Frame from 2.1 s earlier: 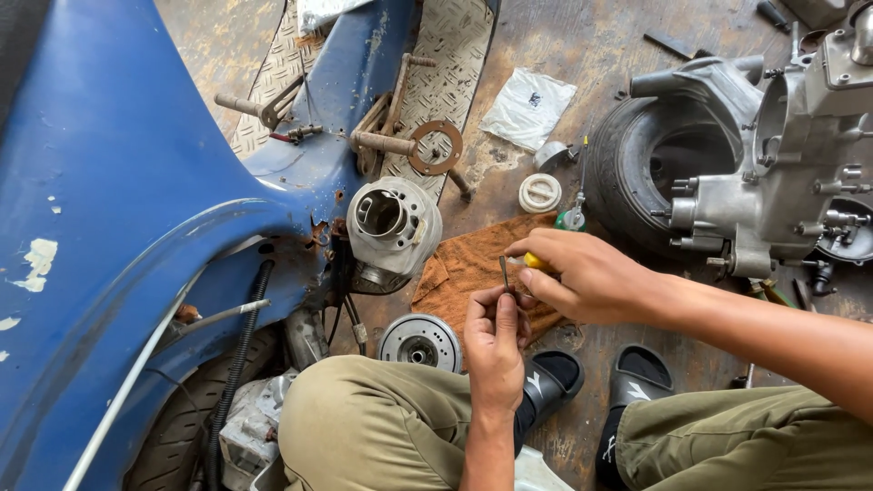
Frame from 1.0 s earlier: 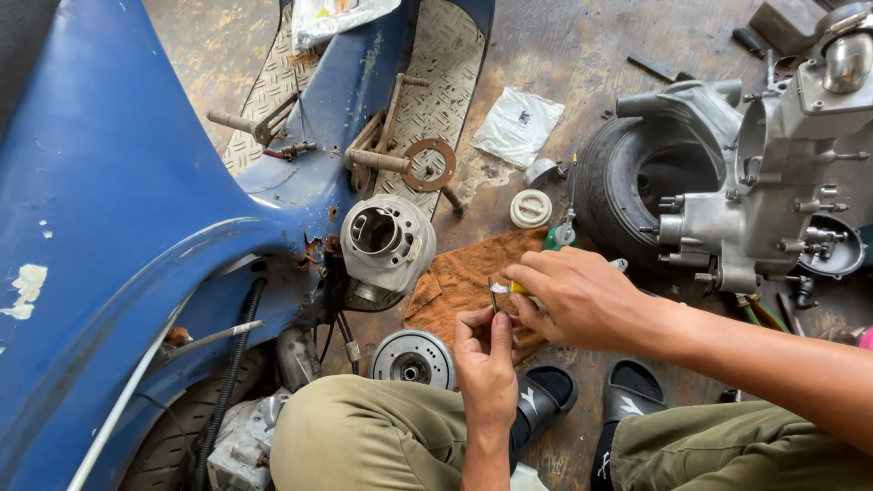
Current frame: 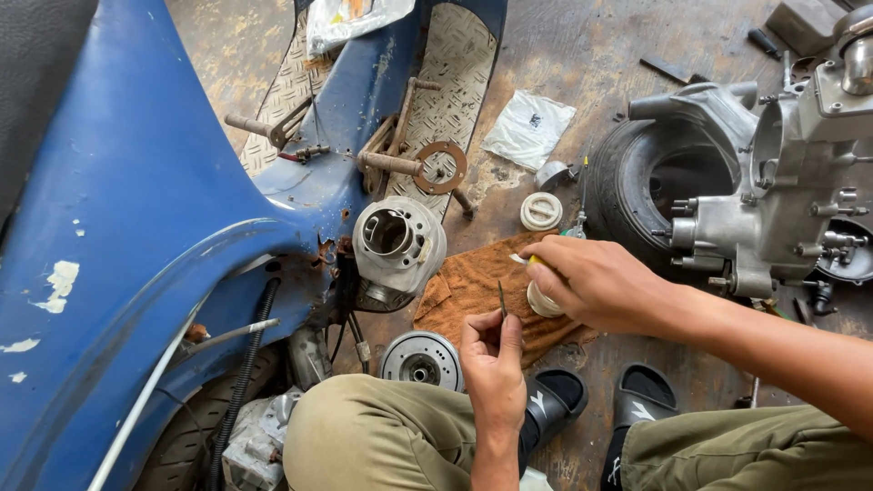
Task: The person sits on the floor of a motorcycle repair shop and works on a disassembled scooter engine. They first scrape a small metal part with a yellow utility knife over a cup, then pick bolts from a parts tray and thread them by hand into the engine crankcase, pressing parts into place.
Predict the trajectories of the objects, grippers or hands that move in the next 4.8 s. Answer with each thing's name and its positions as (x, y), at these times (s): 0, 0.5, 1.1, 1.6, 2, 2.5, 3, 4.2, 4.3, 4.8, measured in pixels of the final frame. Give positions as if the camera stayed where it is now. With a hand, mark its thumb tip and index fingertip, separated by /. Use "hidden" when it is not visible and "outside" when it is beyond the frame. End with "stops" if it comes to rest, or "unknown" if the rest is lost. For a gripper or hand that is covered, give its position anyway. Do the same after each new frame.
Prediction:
yellow utility knife: (533, 261) (527, 293) (539, 257) (545, 264) (556, 245) (532, 294) (538, 272) (550, 266) (547, 268) (542, 274)
small thin metal part: (502, 299) (503, 297) (506, 299) (519, 303) (513, 301) (507, 299) (507, 301) (510, 303) (512, 304) (516, 312)
left hand: (516, 322)/(510, 319) (517, 319)/(512, 318) (512, 324)/(511, 319) (518, 325)/(522, 324) (510, 323)/(519, 322) (506, 321)/(517, 319) (508, 324)/(520, 322) (508, 325)/(522, 324) (507, 324)/(524, 324) (507, 327)/(527, 337)
right hand: (534, 273)/(530, 254) (519, 305)/(549, 290) (527, 267)/(539, 248) (526, 289)/(534, 287) (538, 263)/(555, 271) (530, 302)/(555, 290) (538, 278)/(545, 258) (529, 289)/(524, 271) (534, 292)/(519, 274) (525, 297)/(535, 294)

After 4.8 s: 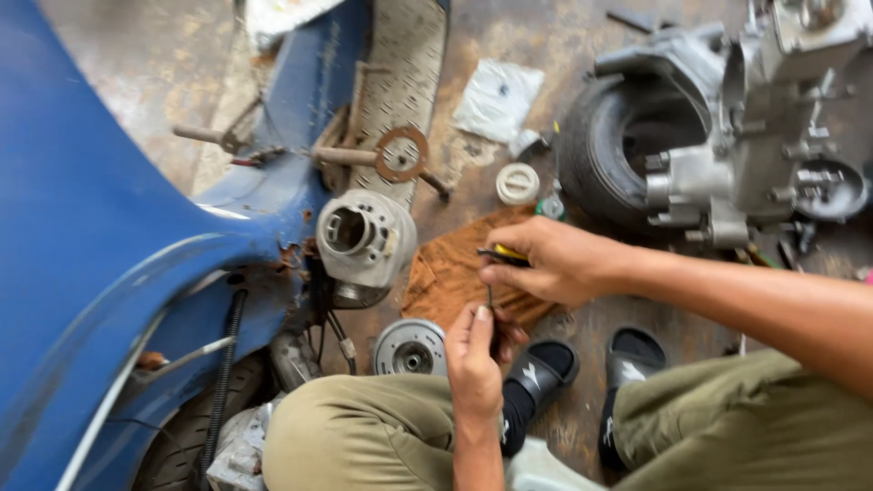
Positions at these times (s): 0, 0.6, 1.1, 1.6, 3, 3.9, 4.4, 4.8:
yellow utility knife: (507, 254) (578, 220) (596, 217) (583, 222) (705, 199) outside outside outside
white plastic cup: (529, 274) (529, 274) (541, 255) (541, 253) (522, 246) (725, 314) outside outside
left hand: (482, 311)/(504, 318) (479, 263)/(490, 244) (560, 286)/(510, 229) (563, 279)/(519, 230) (526, 247)/(523, 253) (669, 341)/(679, 270) outside outside
right hand: (493, 280)/(504, 275) (565, 235)/(586, 227) (584, 231)/(600, 228) (571, 236)/(587, 235) (667, 175)/(662, 200) outside outside outside

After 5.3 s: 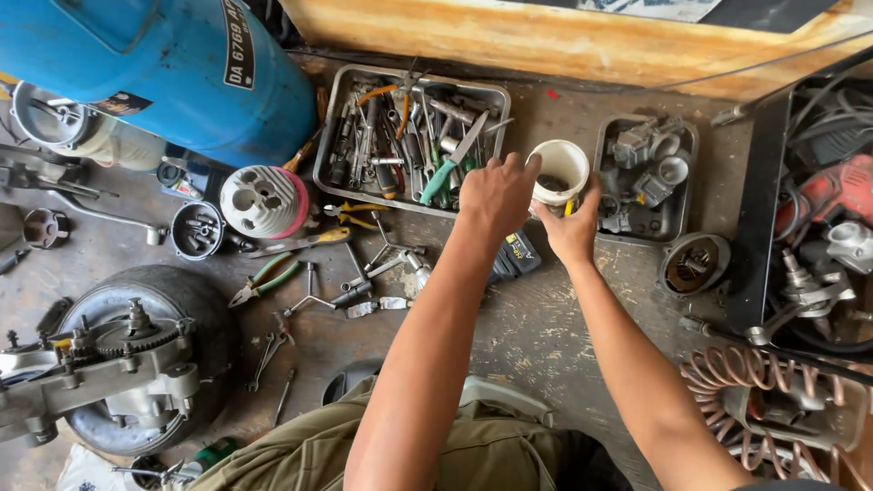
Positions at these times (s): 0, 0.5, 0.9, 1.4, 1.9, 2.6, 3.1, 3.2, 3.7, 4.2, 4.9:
yellow utility knife: (569, 209) (566, 240) (564, 270) (552, 278) (552, 278) (552, 278) (552, 278) (552, 278) (552, 278) (552, 278) hidden
small thin metal part: hidden hidden hidden hidden hidden (633, 217) (579, 211) (563, 208) (312, 338) outside (102, 468)
white plastic cup: (557, 172) (537, 172) stops
left hand: (521, 218)/(528, 163) (503, 232)/(494, 199) (508, 242)/(497, 218) (539, 248)/(533, 234) (559, 244)/(555, 230) (557, 238)/(557, 223) (575, 220)/(575, 215) (560, 219)/(559, 219) (195, 247)/(178, 247) outside (90, 485)/(99, 472)
right hand: (529, 204)/(586, 169) (551, 249)/(572, 229) (555, 240)/(564, 234) (604, 226)/(625, 211) (602, 227)/(610, 216) (621, 212)/(625, 201) (590, 219)/(592, 201) (574, 219)/(572, 203) (279, 181)/(272, 158) outside (109, 460)/(112, 462)

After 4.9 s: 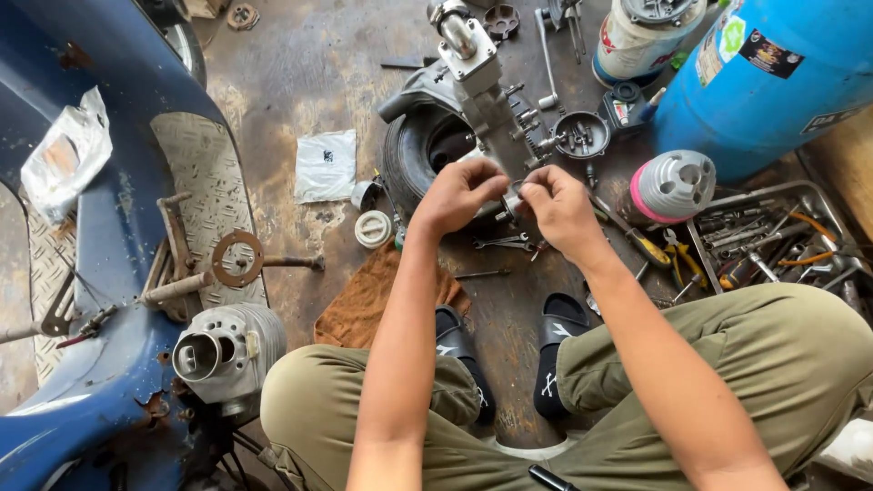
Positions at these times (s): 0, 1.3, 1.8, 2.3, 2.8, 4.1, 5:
small thin metal part: (516, 184) (459, 217) (469, 219) hidden hidden hidden hidden
silver engine crankcase: (484, 116) (484, 116) (484, 116) (507, 130) (496, 136) (474, 160) (461, 157)
left hand: (507, 183)/(505, 181) (457, 217)/(460, 214) (423, 198)/(429, 195) (442, 112)/(451, 126) (467, 97)/(479, 120) (426, 163)/(444, 175) (502, 180)/(482, 188)
right hand: (524, 186)/(519, 188) (458, 218)/(459, 217) (469, 222)/(470, 219) (566, 200)/(571, 208) (558, 192)/(562, 200) (577, 115)/(581, 116) (575, 114)/(579, 114)

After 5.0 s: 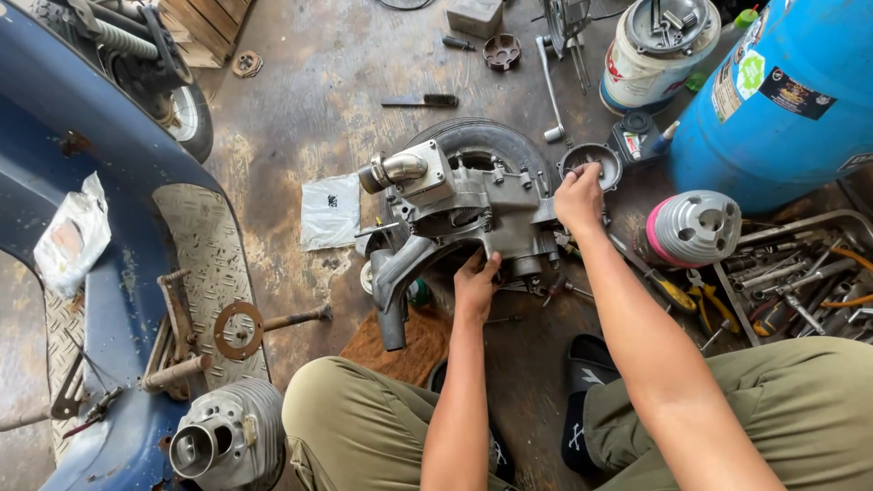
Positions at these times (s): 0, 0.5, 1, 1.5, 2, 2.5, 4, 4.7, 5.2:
small thin metal part: hidden hidden hidden hidden hidden hidden (547, 249) (537, 230) (532, 235)
silver engine crankcase: (457, 218) (456, 211) (452, 206) (450, 209) (449, 207) (437, 208) (439, 209) (435, 200) (430, 202)
left hand: (499, 250)/(480, 252) (494, 237)/(480, 249) (491, 230)/(479, 243) (494, 223)/(466, 239) (486, 230)/(460, 246) (469, 229)/(448, 237) (474, 237)/(467, 221) (519, 232)/(489, 219) (525, 243)/(484, 221)
right hand: (574, 175)/(578, 174) (569, 165)/(572, 164) (561, 162)/(566, 162) (560, 162)/(566, 161) (555, 163)/(560, 162) (544, 162)/(551, 159) (544, 254)/(548, 252) (536, 234)/(538, 230) (536, 242)/(536, 239)

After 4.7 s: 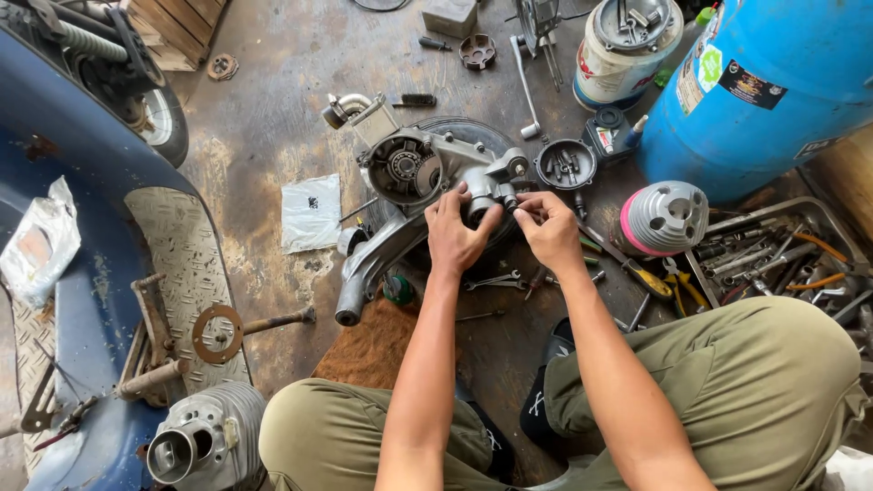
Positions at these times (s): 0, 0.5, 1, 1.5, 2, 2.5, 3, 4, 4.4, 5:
small thin metal part: (517, 207) (512, 214) (515, 220) (514, 224) (516, 225) (518, 223) (517, 223) (519, 220) stops
left hand: (499, 211)/(471, 200) (506, 222)/(466, 202) (507, 230)/(471, 210) (506, 231)/(471, 210) (506, 229)/(471, 209) (507, 228)/(472, 209) (508, 232)/(477, 206) (514, 224)/(509, 221) (516, 217)/(512, 219) (515, 215)/(512, 216)
right hand: (516, 211)/(518, 208) (517, 220)/(517, 217) (520, 222)/(518, 223) (519, 226)/(517, 227) (517, 231)/(516, 225) (520, 227)/(520, 224) (520, 225)/(521, 223) (525, 222)/(525, 219) stops

